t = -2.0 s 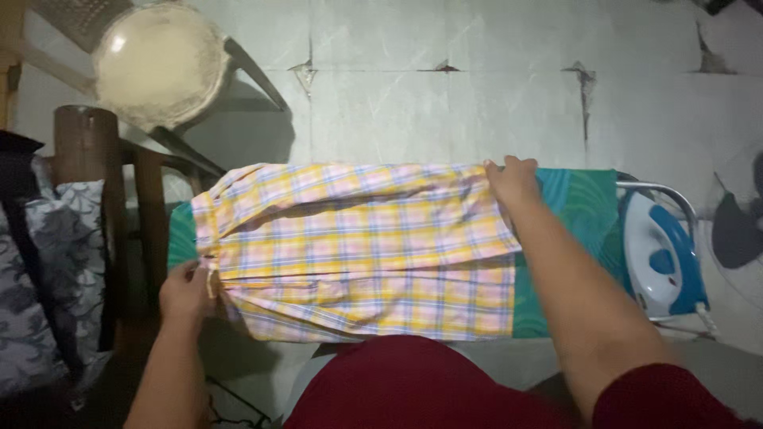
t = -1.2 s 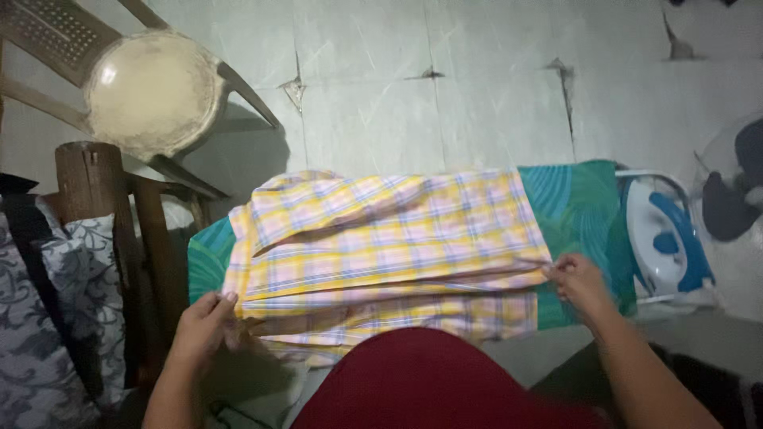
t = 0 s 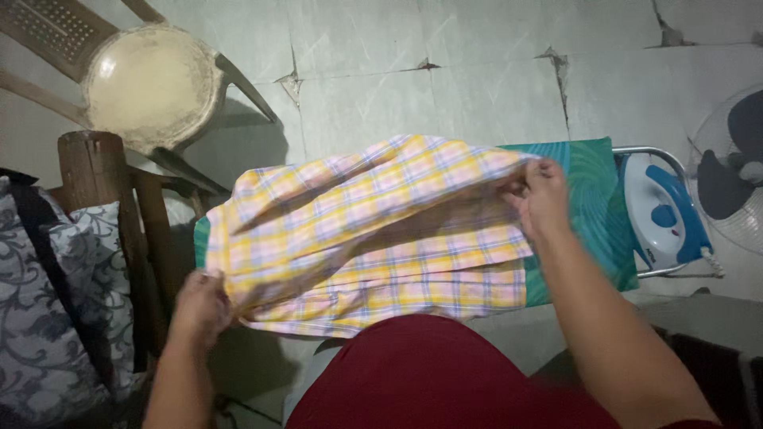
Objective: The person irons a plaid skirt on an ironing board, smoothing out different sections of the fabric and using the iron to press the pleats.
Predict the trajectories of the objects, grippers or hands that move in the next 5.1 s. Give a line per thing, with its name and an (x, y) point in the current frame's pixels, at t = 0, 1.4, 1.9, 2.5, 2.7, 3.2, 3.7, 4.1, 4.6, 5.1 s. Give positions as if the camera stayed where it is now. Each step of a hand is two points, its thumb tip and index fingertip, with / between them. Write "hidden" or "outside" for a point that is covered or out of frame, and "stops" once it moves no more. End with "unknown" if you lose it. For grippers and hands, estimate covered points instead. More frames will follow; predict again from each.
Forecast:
yellow and pink plaid skirt: (367, 236) (352, 245) (353, 236) (353, 237) (353, 238) (353, 238) (353, 238) (353, 238) (353, 238) (339, 237)
blue and white iron: (663, 214) (663, 214) (663, 214) (663, 214) (663, 214) (663, 214) (661, 217) (618, 202) (451, 220) (364, 246)
left hand: (218, 274)/(225, 278) (265, 259)/(262, 255) (393, 268)/(382, 228) (390, 268)/(381, 231) (390, 266)/(381, 229) (389, 266)/(385, 234) (388, 270)/(385, 236) (390, 270)/(385, 235) (384, 272)/(376, 234) (234, 285)/(228, 273)
right hand: (528, 164)/(526, 164) (502, 218)/(506, 221) (502, 212)/(508, 211) (486, 168)/(496, 170) (469, 185)/(480, 171) (501, 202)/(530, 174) (660, 228)/(686, 229) (625, 215)/(641, 201) (476, 232)/(476, 214) (385, 261)/(387, 241)

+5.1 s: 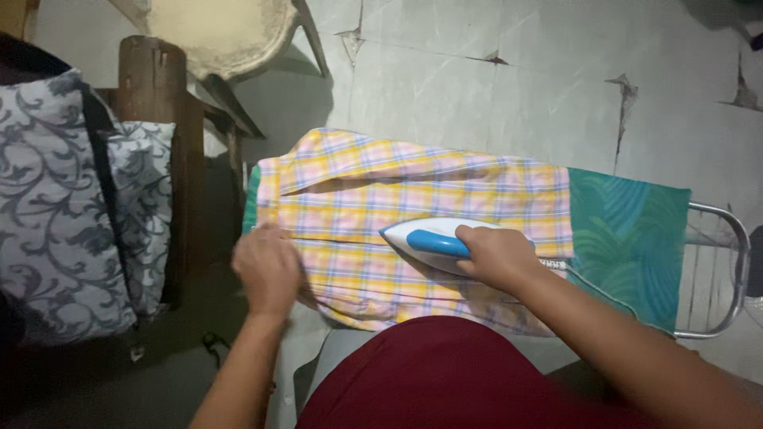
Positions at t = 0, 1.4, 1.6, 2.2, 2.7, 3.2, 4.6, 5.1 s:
yellow and pink plaid skirt: (411, 226) (405, 225) (405, 225) (405, 225) (405, 225) (405, 225) (390, 241) (378, 230)
blue and white iron: (444, 244) (644, 360) (503, 249) (505, 219) (533, 218) (553, 213) (347, 200) (310, 223)
left hand: (296, 248)/(290, 233) (359, 238)/(352, 208) (361, 238)/(353, 207) (360, 240)/(353, 207) (360, 242)/(352, 209) (360, 242)/(352, 209) (257, 220)/(254, 227) (253, 218)/(249, 225)
right hand: (462, 265)/(468, 246) (648, 367)/(671, 375) (522, 275)/(538, 254) (526, 236)/(531, 218) (553, 233)/(557, 208) (572, 230)/(576, 212) (364, 215)/(374, 196) (334, 238)/(337, 218)

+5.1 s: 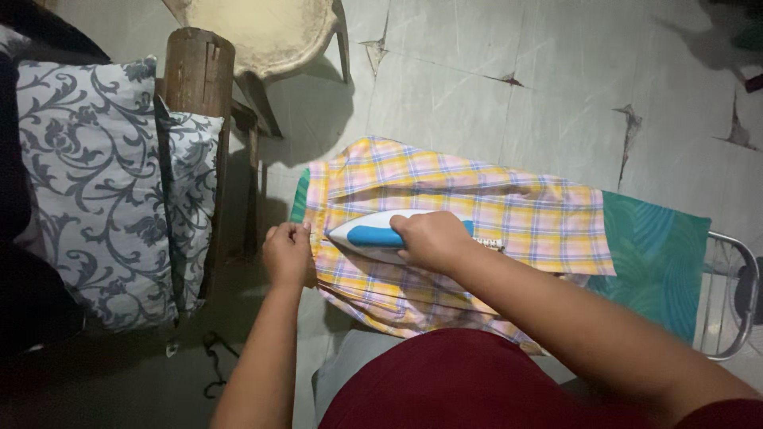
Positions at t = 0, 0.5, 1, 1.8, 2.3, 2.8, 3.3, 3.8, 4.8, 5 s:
blue and white iron: (387, 236) (395, 234) (504, 242) (581, 251) (609, 251) (566, 256) (490, 253) (555, 238) (577, 243) (564, 243)
right hand: (402, 252)/(405, 232) (416, 249)/(415, 231) (527, 258)/(526, 238) (597, 262)/(604, 241) (612, 260)/(624, 237) (587, 274)/(588, 251) (504, 274)/(509, 257) (567, 252)/(569, 230) (596, 258)/(596, 240) (578, 260)/(577, 238)

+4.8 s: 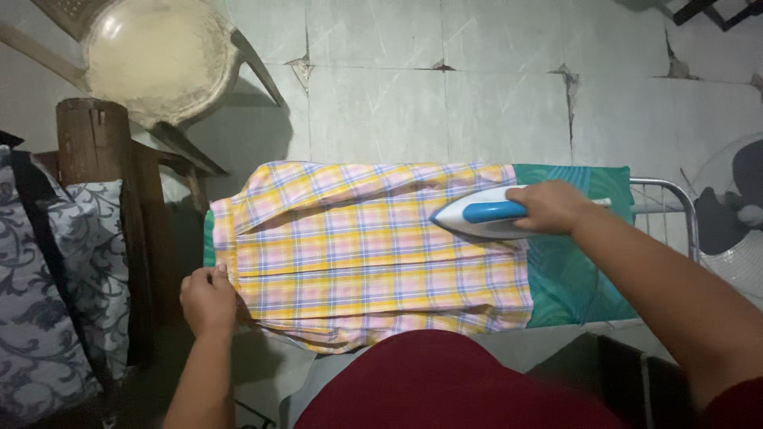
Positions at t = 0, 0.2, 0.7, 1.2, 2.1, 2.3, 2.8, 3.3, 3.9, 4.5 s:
blue and white iron: (491, 214) (473, 219) (434, 251) (472, 253) (659, 257) (668, 248) (659, 250) (661, 256) stops
left hand: (220, 266)/(215, 274) (217, 266)/(212, 275) (219, 266)/(213, 273) (222, 267)/(215, 271) (221, 271)/(208, 274) (225, 274)/(207, 274) (227, 281)/(207, 278) (213, 263)/(200, 270) (227, 267)/(226, 267) (230, 295)/(231, 299)
right hand: (518, 224)/(516, 206) (497, 232)/(494, 209) (460, 263)/(456, 242) (495, 267)/(494, 244) (648, 255)/(675, 252) (665, 253)/(698, 246) (653, 248)/(696, 244) (502, 181)/(519, 176) (524, 246)/(530, 247) (514, 219)/(515, 227)

